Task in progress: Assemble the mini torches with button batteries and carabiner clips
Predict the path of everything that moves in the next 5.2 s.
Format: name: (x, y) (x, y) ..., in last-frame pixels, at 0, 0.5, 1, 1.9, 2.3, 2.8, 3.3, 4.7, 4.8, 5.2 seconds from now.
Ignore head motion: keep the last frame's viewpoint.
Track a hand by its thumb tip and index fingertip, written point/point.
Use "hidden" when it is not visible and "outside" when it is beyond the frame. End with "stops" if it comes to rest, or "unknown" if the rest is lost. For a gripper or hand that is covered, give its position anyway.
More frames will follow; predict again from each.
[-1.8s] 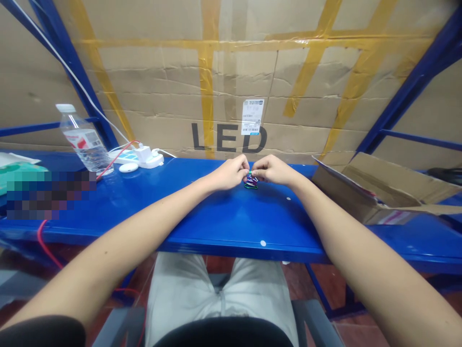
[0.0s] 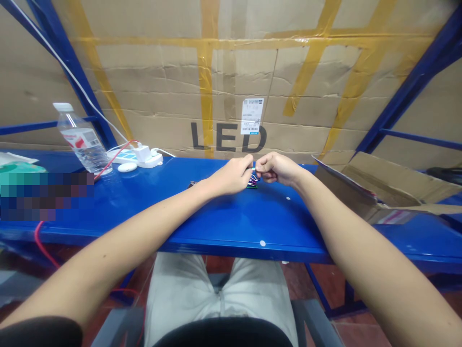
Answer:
green mini torch: (250, 168) (248, 167) (247, 169) (248, 167) (248, 169) (250, 169) (250, 167) (234, 162) stops
green carabiner clip: (251, 186) (251, 186) (251, 186) (251, 186) (251, 186) (251, 186) (251, 186) (245, 170) stops
left hand: (250, 170)/(251, 174) (252, 170)/(250, 171) (248, 172)/(251, 174) (248, 166)/(247, 172) (249, 169)/(249, 173) (250, 169)/(250, 172) (248, 168)/(249, 171) (238, 161)/(238, 165) (238, 162)/(239, 166) (239, 164)/(239, 169)
right hand: (259, 175)/(264, 173) (256, 171)/(261, 172) (259, 177)/(263, 173) (252, 170)/(260, 174) (252, 172)/(260, 175) (254, 172)/(263, 173) (254, 172)/(260, 173) (244, 175)/(242, 167) (244, 175)/(241, 168) (239, 177)/(241, 173)

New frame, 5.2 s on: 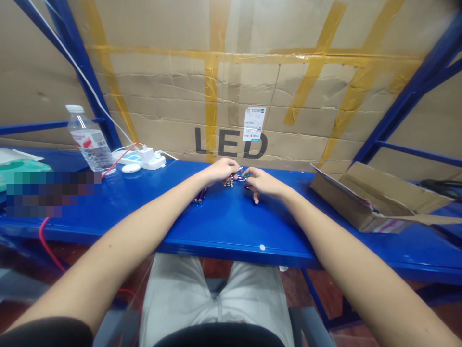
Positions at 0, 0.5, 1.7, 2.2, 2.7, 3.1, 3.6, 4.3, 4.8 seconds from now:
green carabiner clip: (245, 175) (246, 172) (248, 166) (244, 165) hidden hidden hidden hidden hidden
left hand: (241, 169)/(240, 173) (242, 171)/(241, 176) (245, 168)/(244, 171) (238, 160)/(235, 163) (243, 156)/(239, 165) (234, 137)/(246, 155) (220, 136)/(243, 151) stops
right hand: (241, 182)/(242, 177) (247, 175)/(245, 170) (243, 172)/(244, 162) (246, 176)/(243, 168) (237, 175)/(239, 179) (236, 178)/(242, 176) (238, 178)/(239, 179) (240, 177)/(241, 181) (240, 177)/(235, 178)

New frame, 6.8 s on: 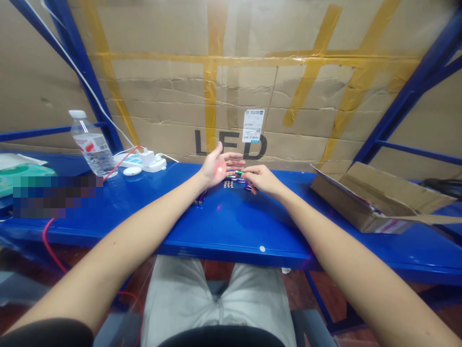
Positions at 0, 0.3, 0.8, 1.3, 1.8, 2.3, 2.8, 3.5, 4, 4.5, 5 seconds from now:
green mini torch: (240, 173) (241, 170) (241, 168) (231, 168) (228, 175) hidden hidden hidden (240, 176) stops
green carabiner clip: hidden hidden (250, 170) (242, 169) (239, 177) hidden hidden hidden (240, 177) (240, 177) hidden
purple mini torch: (201, 197) (201, 197) (201, 197) (201, 197) (201, 197) (201, 197) (201, 197) (201, 197) (202, 196) (242, 200) (246, 180)
left hand: (222, 139)/(243, 157) (239, 156)/(241, 163) (238, 167)/(235, 167) (228, 168)/(228, 170) (223, 173)/(228, 173) (230, 177)/(233, 175) (229, 175)/(231, 174) (205, 182)/(207, 184) (205, 189)/(207, 190) (218, 191)/(219, 192) (227, 185)/(234, 189)
right hand: (243, 176)/(243, 181) (243, 175)/(245, 179) (244, 177)/(244, 169) (243, 170)/(240, 168) (240, 173)/(234, 173) (240, 175)/(234, 174) (241, 175)/(235, 174) (222, 184)/(213, 187) (207, 201)/(199, 201) (248, 206)/(241, 198) (246, 188)/(248, 185)

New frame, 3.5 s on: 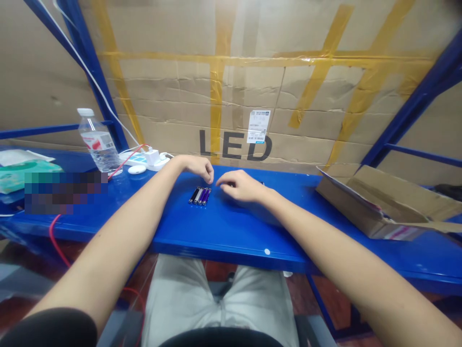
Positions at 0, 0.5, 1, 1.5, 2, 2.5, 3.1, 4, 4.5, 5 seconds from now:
purple mini torch: (206, 196) (206, 196) (246, 201) (250, 181) (250, 182) (251, 184) (252, 180) (254, 177) (256, 173) (257, 171)
silver button battery: hidden hidden hidden hidden hidden (244, 182) (251, 175) (253, 174) hidden hidden
left hand: (209, 182)/(210, 184) (208, 189)/(211, 190) (221, 192)/(222, 192) (230, 186)/(238, 189) (232, 189)/(238, 193) (236, 194)/(237, 195) (248, 176)/(253, 174) (252, 179)/(254, 180) (252, 176)/(256, 173) (252, 175)/(257, 172)
right hand: (225, 184)/(216, 187) (210, 201)/(203, 201) (252, 207)/(245, 199) (250, 189)/(252, 186) (250, 191)/(252, 187) (254, 192)/(250, 188) (255, 190)/(252, 186) (254, 184)/(252, 180) (255, 178)/(254, 175) (255, 175)/(256, 172)

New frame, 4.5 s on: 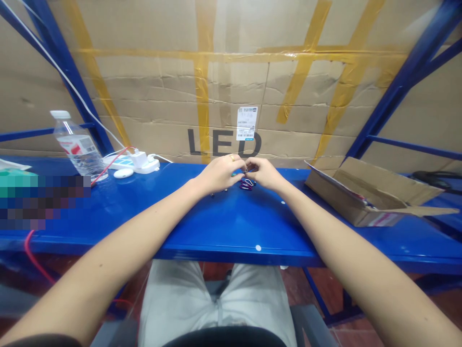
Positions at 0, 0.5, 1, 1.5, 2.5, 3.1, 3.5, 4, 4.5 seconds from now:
purple mini torch: (246, 171) (247, 168) (246, 169) (242, 175) (243, 175) (241, 176) (242, 176) (240, 176) (226, 162)
silver button battery: (226, 189) (226, 189) (226, 189) (226, 189) (240, 172) hidden hidden hidden hidden
silver button battery: (221, 189) (221, 189) (221, 189) (221, 189) (221, 189) (222, 188) (239, 172) hidden hidden
left hand: (242, 174)/(246, 171) (242, 173)/(248, 170) (231, 172)/(236, 173) (223, 190)/(225, 192) (236, 173)/(240, 177) (220, 190)/(222, 192) (236, 172)/(239, 174) (237, 174)/(241, 174) (227, 159)/(228, 158)
right hand: (245, 175)/(244, 172) (246, 173)/(246, 170) (245, 174)/(246, 170) (241, 183)/(241, 178) (244, 182)/(244, 177) (239, 186)/(241, 180) (240, 186)/(243, 180) (237, 184)/(242, 179) (225, 182)/(229, 179)

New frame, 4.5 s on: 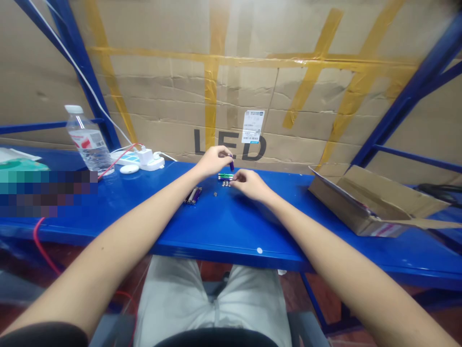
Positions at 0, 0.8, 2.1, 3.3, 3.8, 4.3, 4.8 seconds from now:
purple mini torch: (231, 164) (237, 167) (243, 173) (244, 171) (231, 163) (232, 165) (238, 170)
small torch end cap: (232, 179) (244, 168) (248, 173) (248, 172) (235, 159) (235, 159) (243, 169)
left hand: (232, 161)/(233, 160) (238, 170)/(239, 169) (247, 176)/(245, 178) (245, 173)/(245, 176) (231, 169)/(234, 167) (232, 169)/(235, 168) (239, 173)/(243, 171)
right hand: (229, 183)/(233, 180) (245, 168)/(246, 168) (245, 177)/(254, 182) (248, 173)/(251, 180) (251, 193)/(248, 195) (241, 179)/(243, 180) (245, 173)/(240, 166)

